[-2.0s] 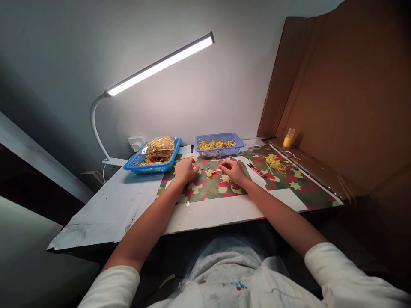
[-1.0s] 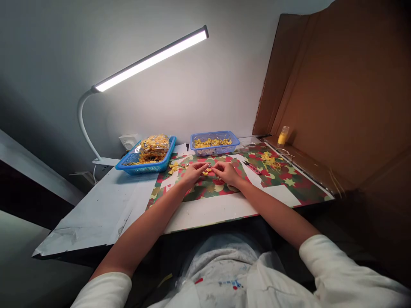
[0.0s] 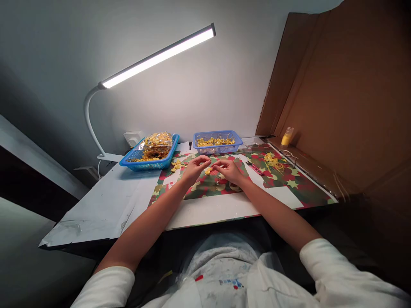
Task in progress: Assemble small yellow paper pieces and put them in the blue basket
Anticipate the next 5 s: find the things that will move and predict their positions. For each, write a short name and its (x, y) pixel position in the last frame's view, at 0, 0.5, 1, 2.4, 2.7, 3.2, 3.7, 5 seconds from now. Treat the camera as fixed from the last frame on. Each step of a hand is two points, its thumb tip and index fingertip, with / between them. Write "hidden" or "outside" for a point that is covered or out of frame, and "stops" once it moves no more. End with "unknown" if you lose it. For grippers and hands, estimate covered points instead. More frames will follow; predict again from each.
left hand: (212, 162)/(209, 163) (209, 169)/(208, 170) (209, 172)/(209, 173) (215, 168)/(211, 171) (215, 168)/(210, 171) (214, 168)/(210, 171) (213, 168)/(210, 172) (212, 166)/(211, 168)
right hand: (213, 166)/(211, 169) (217, 158)/(215, 162) (237, 143)/(233, 153) (219, 165)/(221, 171) (218, 167)/(220, 173) (218, 167)/(219, 173) (216, 167)/(219, 174) (213, 166)/(214, 164)

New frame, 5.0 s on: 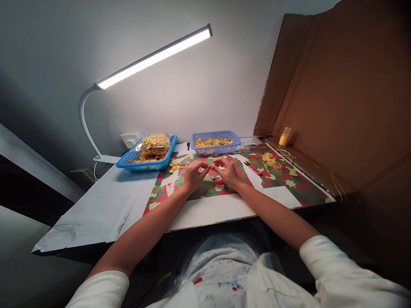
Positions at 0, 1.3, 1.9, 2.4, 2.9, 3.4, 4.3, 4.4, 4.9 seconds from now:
right hand: (211, 166)/(212, 164) (213, 164)/(214, 165) (213, 166)/(213, 166) (229, 147)/(230, 150) (249, 138)/(248, 144) (214, 164)/(213, 167) (211, 170)/(210, 170) (211, 170)/(210, 170) (234, 149)/(234, 151)

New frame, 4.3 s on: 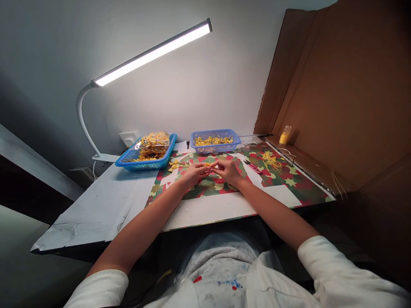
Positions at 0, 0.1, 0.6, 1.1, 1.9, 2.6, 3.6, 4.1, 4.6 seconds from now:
small yellow paper piece assembly: (210, 166) (211, 166) (210, 168) (215, 173) (224, 182) (222, 184) (217, 184) stops
left hand: (212, 167)/(211, 168) (212, 167)/(211, 168) (212, 171)/(210, 171) (211, 184)/(214, 178) (228, 177)/(234, 176) (226, 185)/(226, 169) (191, 165)/(192, 164) (190, 162)/(190, 165) (195, 167)/(194, 168)
right hand: (211, 169)/(210, 169) (211, 169)/(210, 169) (234, 147)/(235, 150) (235, 142)/(238, 146) (223, 127)/(224, 129) (220, 139)/(222, 141) (212, 161)/(210, 160) stops

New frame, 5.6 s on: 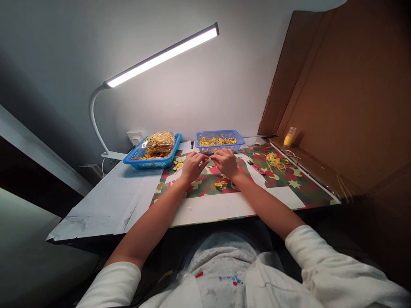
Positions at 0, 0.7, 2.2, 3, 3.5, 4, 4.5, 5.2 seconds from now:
left hand: (208, 160)/(208, 161) (200, 157)/(200, 163) (212, 160)/(211, 160) (212, 162)/(211, 160) (209, 162)/(211, 161) (209, 162)/(210, 160) (208, 162)/(210, 161) (212, 164)/(212, 163)
right hand: (211, 157)/(210, 160) (215, 158)/(213, 162) (214, 158)/(216, 163) (211, 162)/(212, 161) (215, 160)/(218, 165) stops

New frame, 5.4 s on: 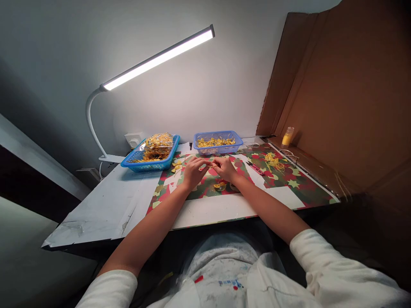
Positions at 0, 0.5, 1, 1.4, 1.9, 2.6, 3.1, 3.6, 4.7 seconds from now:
small yellow paper piece assembly: (218, 186) (218, 186) (218, 186) (222, 183) (216, 171) stops
left hand: (211, 165)/(211, 165) (211, 165)/(211, 166) (216, 180)/(212, 182) (220, 188)/(215, 187) (219, 175)/(215, 174) (219, 172)/(212, 174) (220, 171)/(212, 173) (218, 170)/(213, 173) (217, 169)/(210, 174)

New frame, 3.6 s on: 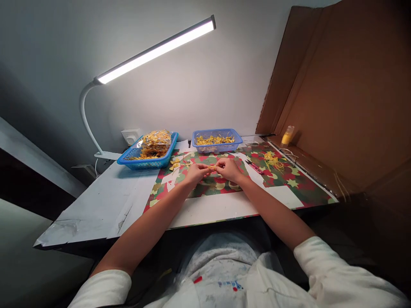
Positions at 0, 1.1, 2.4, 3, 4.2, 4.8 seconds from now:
left hand: (217, 169)/(212, 172) (216, 167)/(209, 173) (211, 172)/(211, 176) (215, 177)/(209, 178) (211, 174)/(206, 175) (210, 165)/(207, 168)
right hand: (215, 167)/(216, 171) (216, 166)/(219, 171) (213, 164)/(216, 174) (214, 168)/(219, 178) (230, 140)/(232, 143) (231, 150)/(231, 154)

